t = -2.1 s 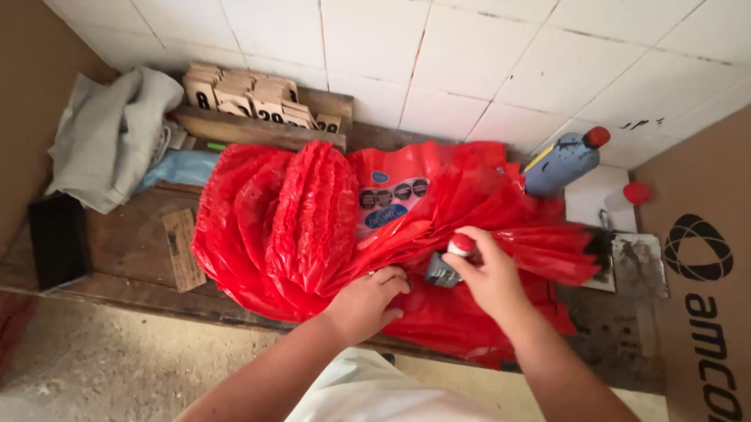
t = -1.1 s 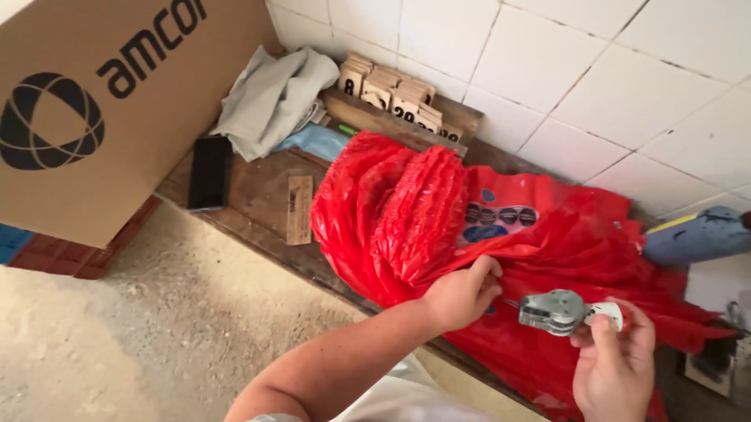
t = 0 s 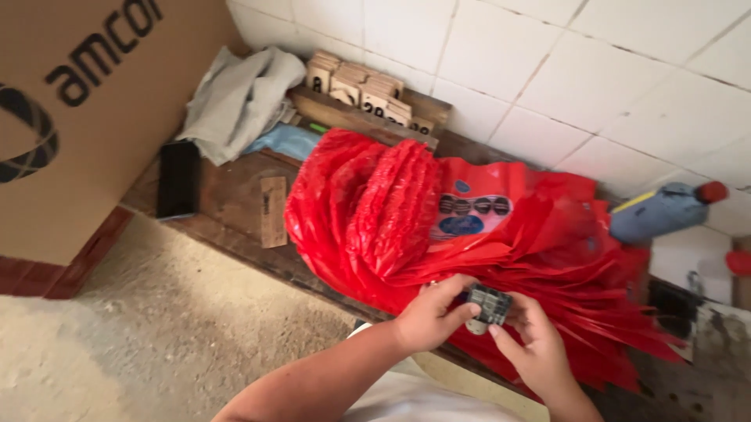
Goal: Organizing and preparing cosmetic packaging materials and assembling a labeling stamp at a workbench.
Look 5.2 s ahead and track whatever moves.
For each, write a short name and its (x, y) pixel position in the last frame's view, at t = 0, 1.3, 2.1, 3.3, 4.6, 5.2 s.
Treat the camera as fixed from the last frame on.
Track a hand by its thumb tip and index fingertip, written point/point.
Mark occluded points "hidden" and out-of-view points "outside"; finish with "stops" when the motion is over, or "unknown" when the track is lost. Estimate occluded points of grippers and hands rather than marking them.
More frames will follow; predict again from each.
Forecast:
metal date stamp with red and white handle: (486, 308) (478, 317) (680, 323) (706, 297) (587, 305) (502, 302)
left hand: (475, 308)/(478, 285) (470, 314)/(471, 299) (470, 333)/(481, 302) (467, 312)/(483, 271) (462, 299)/(461, 304) (471, 269)/(466, 272)
right hand: (494, 328)/(503, 297) (487, 328)/(492, 315) (673, 345)/(714, 330) (714, 299)/(741, 278) (599, 312)/(639, 291) (498, 309)/(523, 289)

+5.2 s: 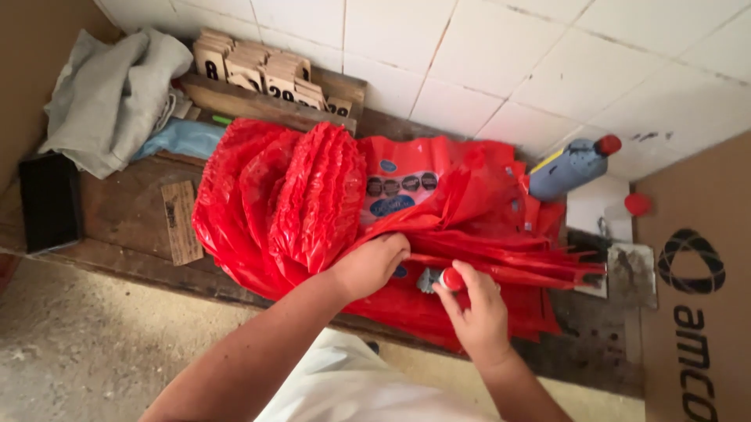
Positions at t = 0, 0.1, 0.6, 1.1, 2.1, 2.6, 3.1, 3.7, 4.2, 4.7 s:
metal date stamp with red and white handle: (439, 280) (438, 280) (487, 266) (496, 274) (624, 247) (468, 289) (440, 278) (484, 263) (486, 281) (631, 246)
left hand: (406, 252)/(402, 256) (406, 253)/(405, 259) (410, 260)/(411, 256) (395, 287)/(392, 289) (394, 259)/(397, 261) (397, 252)/(394, 254) (396, 286)/(404, 276) (384, 291)/(379, 295) (388, 251)/(390, 253) (390, 254)/(389, 257)
right hand: (437, 288)/(456, 265) (436, 288)/(454, 264) (499, 262)/(522, 239) (513, 272)/(528, 253) (623, 248)/(644, 232) (471, 300)/(493, 267) (440, 285)/(457, 256) (508, 257)/(511, 242) (495, 290)/(519, 262) (638, 248)/(661, 233)

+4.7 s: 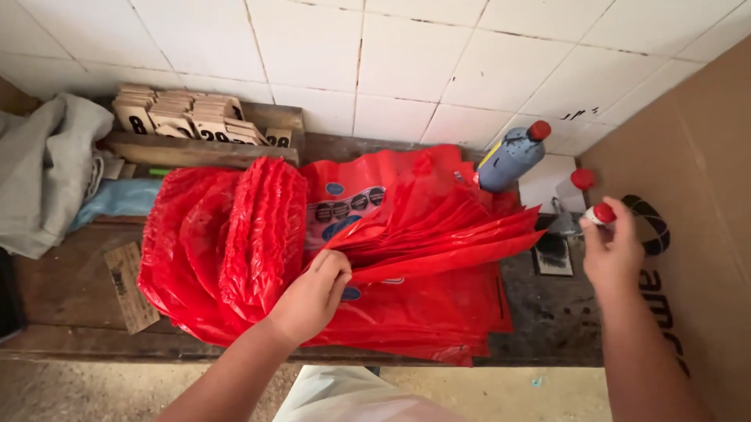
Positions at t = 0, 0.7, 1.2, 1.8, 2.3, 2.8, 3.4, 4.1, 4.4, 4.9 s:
metal date stamp with red and white handle: (580, 220) (601, 210) (400, 303) (439, 263) (457, 263) (457, 269) (447, 300) (441, 314) (566, 244) (568, 223)
left hand: (346, 274)/(347, 277) (343, 268)/(344, 270) (343, 271)/(344, 273) (365, 333)/(374, 306) (357, 321)/(364, 298) (362, 314)/(346, 302) (373, 330)/(352, 307) (364, 277)/(361, 275) (365, 289)/(360, 288) (363, 279)/(357, 285)
right hand: (586, 222)/(604, 203) (621, 209)/(649, 201) (398, 313)/(411, 289) (459, 252)/(463, 236) (479, 254)/(480, 238) (481, 258)/(478, 244) (468, 278)/(448, 271) (461, 293)/(448, 283) (591, 250)/(623, 227) (574, 224)/(590, 205)

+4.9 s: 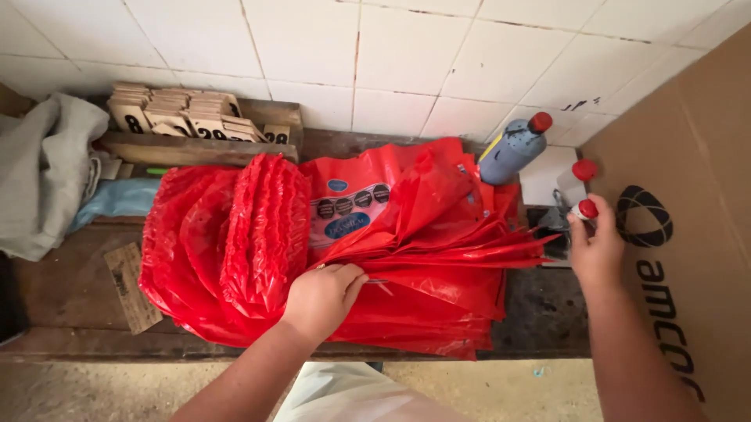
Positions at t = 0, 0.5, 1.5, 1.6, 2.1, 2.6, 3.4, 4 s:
metal date stamp with red and white handle: (568, 217) (590, 204) (438, 258) (442, 259) (432, 278) (433, 291) (357, 291) (488, 234)
left hand: (362, 275)/(356, 281) (359, 268)/(350, 269) (354, 312)/(355, 304) (356, 301)/(348, 301) (344, 265)/(339, 269) (335, 248)/(331, 250) (333, 248)/(331, 253) (321, 279)/(332, 277)
right hand: (573, 217)/(590, 199) (613, 199)/(639, 192) (453, 248)/(468, 225) (463, 251)/(473, 230) (448, 283)/(465, 252) (455, 269)/(441, 260) (357, 297)/(364, 275) (507, 236)/(528, 213)

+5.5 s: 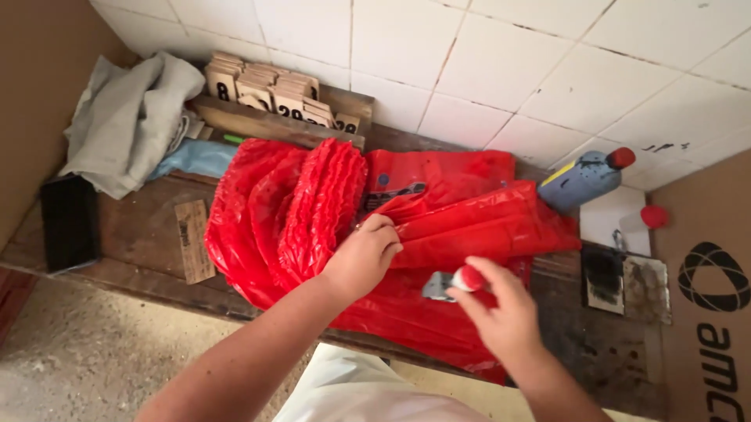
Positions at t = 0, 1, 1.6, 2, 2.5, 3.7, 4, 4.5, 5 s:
metal date stamp with red and white handle: (453, 284) (447, 250) (499, 269) (483, 288) (418, 280) (635, 256) (636, 260) (634, 262) (457, 286)
left hand: (398, 245)/(396, 247) (424, 312)/(424, 302) (396, 295)/(387, 290) (394, 270)/(390, 272) (390, 256)/(387, 255) (386, 263)/(378, 261) (373, 317)/(387, 291) (391, 279)/(384, 287) (382, 255)/(379, 259)
right hand: (453, 293)/(471, 262) (455, 243)/(465, 220) (522, 266)/(534, 244) (494, 294)/(515, 265) (414, 286)/(431, 266) (639, 258)/(661, 241) (640, 264)/(664, 248) (660, 266)/(683, 252) (459, 298)/(477, 265)

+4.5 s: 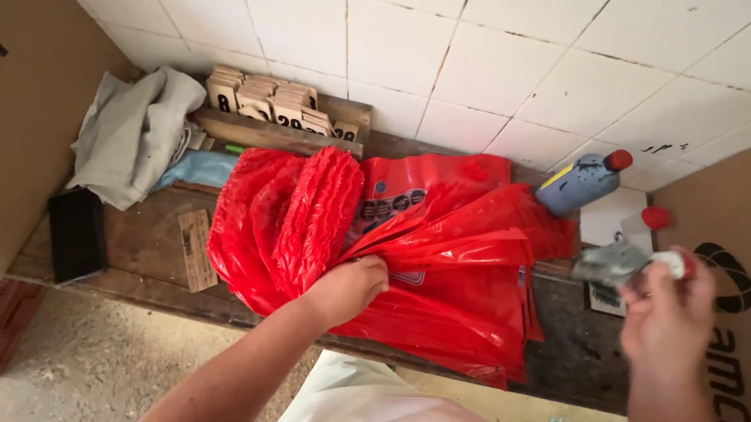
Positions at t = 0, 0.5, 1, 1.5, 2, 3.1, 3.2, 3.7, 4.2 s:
metal date stamp with red and white handle: (630, 264) (452, 290) (441, 264) (543, 256) (635, 258) (440, 288) (434, 284) (429, 266) (495, 256)
left hand: (388, 283)/(381, 291) (378, 259)/(375, 263) (382, 260)/(375, 258) (370, 282)/(387, 287) (398, 299)/(393, 297) (395, 248)/(397, 252) (396, 248)/(397, 251) (397, 245)/(393, 247) (397, 254)/(394, 252)
right hand: (655, 268)/(678, 253) (454, 301)/(472, 269) (437, 265)/(452, 237) (565, 256)/(585, 238) (641, 261)/(664, 245) (441, 299)/(459, 268) (435, 294)/(452, 262) (424, 268)/(440, 243) (509, 257)/(535, 236)

